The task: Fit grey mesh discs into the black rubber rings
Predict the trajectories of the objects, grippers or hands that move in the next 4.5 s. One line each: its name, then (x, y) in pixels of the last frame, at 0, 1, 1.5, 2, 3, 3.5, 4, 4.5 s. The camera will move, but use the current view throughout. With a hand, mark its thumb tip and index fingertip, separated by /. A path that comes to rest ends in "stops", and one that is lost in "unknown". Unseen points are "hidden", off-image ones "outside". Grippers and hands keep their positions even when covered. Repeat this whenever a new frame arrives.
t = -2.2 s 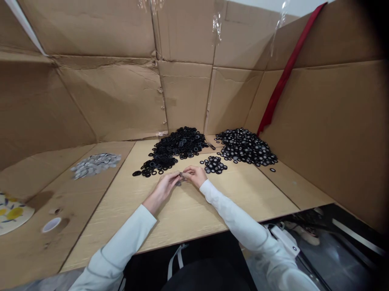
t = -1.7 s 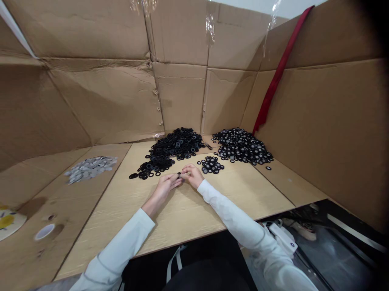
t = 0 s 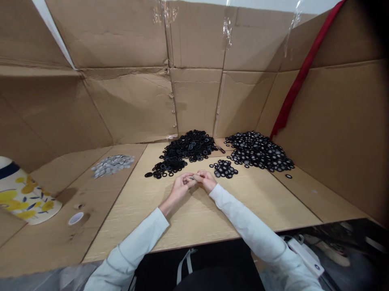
black rubber ring: (193, 177) (195, 175) (194, 172) (194, 171) (193, 173) (185, 173) (193, 175) (179, 177)
grey mesh disc: (194, 177) (195, 175) (194, 173) (194, 172) (193, 175) (195, 178) (193, 176) (179, 177)
left hand: (198, 181)/(195, 175) (196, 177)/(193, 173) (195, 175)/(186, 174) (194, 174)/(187, 173) (194, 175)/(190, 174) (187, 172)/(180, 172) (195, 177)/(187, 175) (180, 173)/(175, 174)
right hand: (193, 175)/(196, 182) (194, 174)/(194, 178) (194, 171)/(196, 176) (195, 173)/(196, 175) (194, 176)/(197, 177) (196, 181)/(192, 181) (193, 177)/(195, 179) (189, 166)/(185, 172)

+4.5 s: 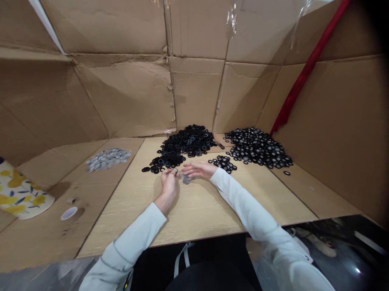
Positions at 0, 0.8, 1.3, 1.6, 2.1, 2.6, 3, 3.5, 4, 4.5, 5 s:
black rubber ring: (176, 172) (194, 174) (182, 169) (186, 170) (190, 169) (191, 169) (191, 170) (193, 170) (190, 167) stops
grey mesh disc: (176, 172) (193, 175) (182, 170) (186, 171) (190, 170) (191, 170) (191, 171) (193, 170) (190, 168) stops
left hand: (177, 168)/(172, 169) (192, 181)/(191, 179) (183, 169)/(178, 169) (187, 171)/(181, 170) (191, 171)/(187, 168) (192, 171)/(189, 168) (193, 173)/(189, 168) (195, 177)/(191, 168) (194, 173)/(190, 167) (189, 171)/(183, 163) (188, 171)/(182, 164)
right hand: (187, 162)/(183, 168) (188, 134)/(192, 123) (180, 170)/(179, 171) (185, 172)/(187, 172) (190, 169)/(190, 171) (191, 169)/(191, 172) (192, 173)/(192, 174) (192, 171)/(193, 172) (188, 168)/(190, 171) (188, 172)/(191, 174) (188, 170)/(190, 174)

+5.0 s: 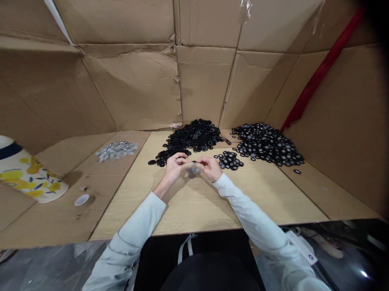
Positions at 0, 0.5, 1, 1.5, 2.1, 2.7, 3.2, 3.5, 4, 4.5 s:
left hand: (194, 164)/(188, 158) (196, 168)/(197, 164) (195, 161)/(192, 156) (196, 165)/(186, 165) (197, 166)/(193, 162) (196, 164)/(193, 157) (196, 167)/(192, 162) (196, 165)/(187, 165) (196, 165)/(187, 167) (197, 167)/(193, 168)

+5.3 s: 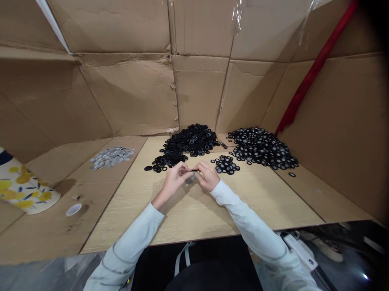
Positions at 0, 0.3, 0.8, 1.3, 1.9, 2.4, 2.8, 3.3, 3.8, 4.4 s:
left hand: (193, 173)/(188, 171) (192, 170)/(185, 167) (194, 172)/(186, 166) (192, 172)/(186, 170) (194, 171)/(185, 169) (196, 172)/(185, 166) (194, 169)/(182, 169) (196, 171)/(187, 167) (198, 173)/(193, 165) (195, 170)/(184, 167)

